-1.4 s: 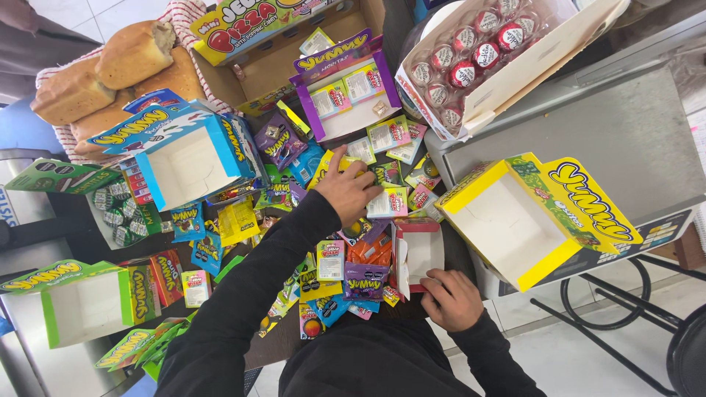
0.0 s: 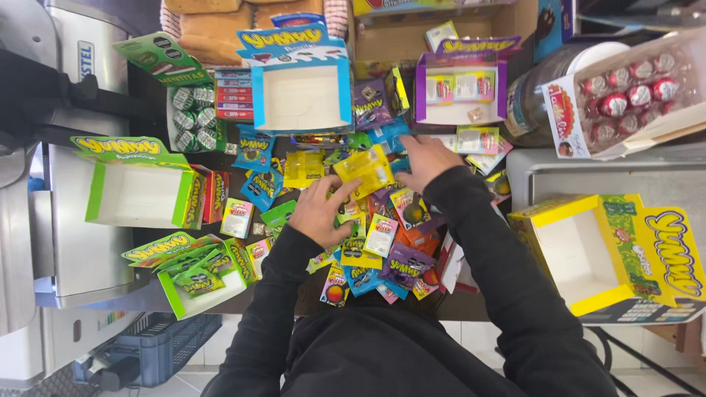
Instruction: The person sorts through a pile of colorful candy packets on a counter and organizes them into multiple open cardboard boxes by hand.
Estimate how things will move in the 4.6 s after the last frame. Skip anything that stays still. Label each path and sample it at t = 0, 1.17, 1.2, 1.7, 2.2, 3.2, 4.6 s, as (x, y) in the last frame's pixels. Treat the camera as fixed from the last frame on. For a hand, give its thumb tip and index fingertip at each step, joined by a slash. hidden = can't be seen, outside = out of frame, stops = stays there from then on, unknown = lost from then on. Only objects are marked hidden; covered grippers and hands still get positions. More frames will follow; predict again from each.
yellow candy packet: (365, 171) (375, 146) (375, 146) (375, 146) hidden hidden hidden
bunch of blue Yummy packets: (389, 138) (458, 169) (462, 172) (466, 177) (429, 160) stops
green Yummy packet: (279, 216) (279, 216) (279, 216) (279, 216) (279, 216) (279, 216) (294, 227)
left hand: (349, 223)/(359, 181) (351, 178)/(351, 173) (352, 178)/(353, 173) (375, 186)/(376, 188) (348, 212)/(359, 192) (310, 264)/(303, 241) (298, 244)/(284, 221)
right hand: (397, 177)/(401, 141) (468, 184)/(461, 162) (473, 186)/(466, 165) (473, 189)/(467, 171) (417, 221)/(414, 202) (339, 235)/(322, 213) (306, 224)/(309, 214)

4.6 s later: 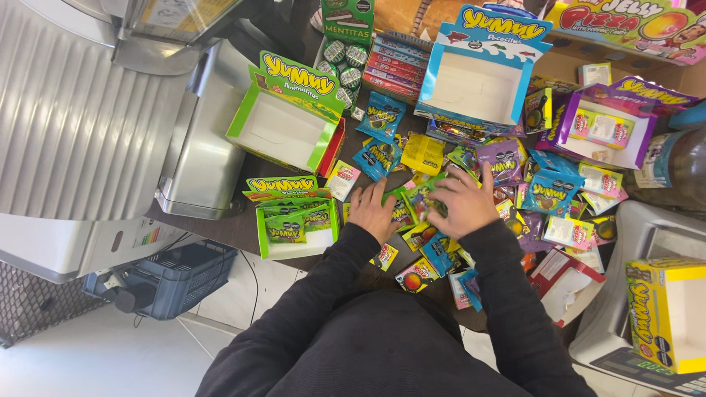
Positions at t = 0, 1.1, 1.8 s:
pair of blue Yummy packets: (379, 136) (391, 154) (457, 184)
green Yummy packet: (399, 207) (390, 216) (382, 185)
yellow-green Yummy packet: (426, 197) (410, 204) (410, 204)
left hand: (398, 225)/(392, 198) (392, 228)/(397, 222) (390, 200)/(387, 179)
right hand: (430, 207)/(430, 198) (401, 178)/(395, 144) (437, 210)/(464, 175)

